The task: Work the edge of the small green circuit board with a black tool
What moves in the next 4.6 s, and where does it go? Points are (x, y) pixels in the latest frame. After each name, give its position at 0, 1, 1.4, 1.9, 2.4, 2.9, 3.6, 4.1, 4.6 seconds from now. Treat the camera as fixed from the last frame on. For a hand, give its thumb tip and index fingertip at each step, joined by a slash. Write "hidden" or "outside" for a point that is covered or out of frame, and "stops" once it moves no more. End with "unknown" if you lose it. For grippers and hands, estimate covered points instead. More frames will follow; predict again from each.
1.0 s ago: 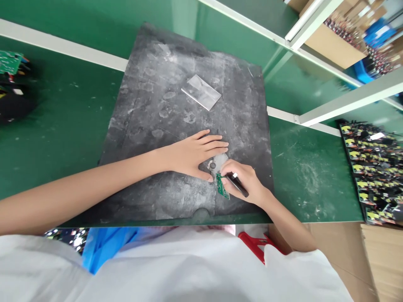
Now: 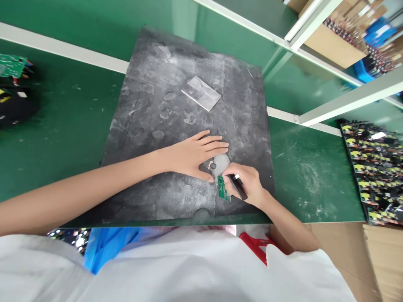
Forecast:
small green circuit board: (223, 188) (222, 190) (220, 196) (226, 183) (222, 188) (224, 187) (224, 183) stops
black tool with white label: (238, 186) (236, 185) (235, 200) (243, 185) (238, 192) (239, 189) (240, 185) (240, 180) (239, 178)
right hand: (226, 178)/(225, 181) (221, 185)/(223, 186) (225, 187)/(228, 195) (229, 179)/(232, 188) (229, 178)/(231, 186) (229, 177)/(232, 185) (231, 174)/(231, 179) (227, 173)/(228, 177) (226, 172)/(227, 175)

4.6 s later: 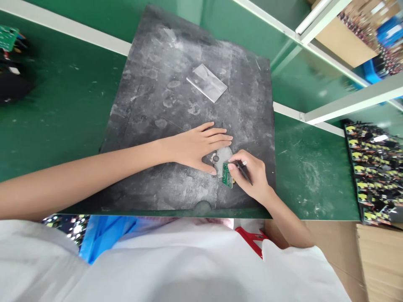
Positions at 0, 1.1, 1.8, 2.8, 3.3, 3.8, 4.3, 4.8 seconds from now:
right hand: (229, 165)/(230, 168) (225, 172)/(226, 176) (223, 175)/(227, 176) (224, 176)/(229, 178) (224, 175)/(229, 178) (229, 174)/(234, 177) (230, 170)/(236, 175) (231, 167)/(238, 173)

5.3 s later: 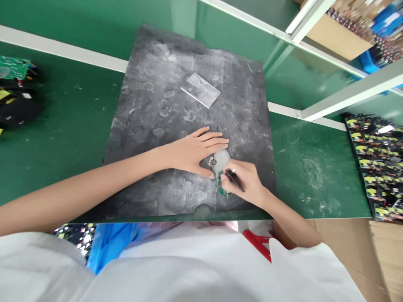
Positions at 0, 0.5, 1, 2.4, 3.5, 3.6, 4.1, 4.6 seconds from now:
small green circuit board: (222, 185) (231, 169) (254, 169) (235, 162) (235, 172) (236, 172) (233, 162) (233, 176)
black tool with white label: (235, 180) (247, 166) (265, 151) (263, 164) hidden hidden hidden hidden
left hand: (214, 178)/(229, 146) (214, 178)/(228, 146) (214, 178)/(228, 146) (226, 180)/(236, 153) (230, 170)/(223, 171) (231, 171)/(224, 170) (214, 182)/(221, 145) (219, 184)/(219, 148)
right hand: (226, 172)/(232, 177) (234, 161)/(238, 168) (259, 149)/(251, 158) (247, 156)/(241, 153) (232, 182)/(229, 162) (233, 179)/(229, 162) (231, 160)/(227, 151) (230, 168)/(233, 167)

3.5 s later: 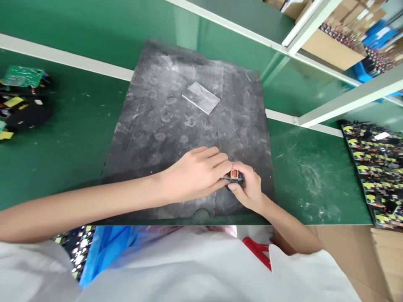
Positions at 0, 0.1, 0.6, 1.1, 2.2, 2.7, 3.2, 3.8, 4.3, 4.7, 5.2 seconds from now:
small green circuit board: (234, 176) (234, 176) (232, 167) (232, 180) (228, 185) (228, 159) (229, 187) (227, 179) (228, 172) (226, 158) (227, 180)
left hand: (228, 174)/(222, 175) (230, 175)/(223, 174) (213, 186)/(221, 150) (218, 189)/(219, 153) (220, 190)/(223, 155) (221, 186)/(221, 151) stops
right hand: (230, 186)/(227, 166) (232, 183)/(228, 166) (230, 165)/(226, 155) (229, 173)/(232, 172) (222, 172)/(227, 171) (225, 169)/(230, 165) (225, 172)/(229, 170) (224, 172)/(226, 170) (224, 170)/(227, 167) (222, 168)/(225, 165) (224, 173)/(228, 170)

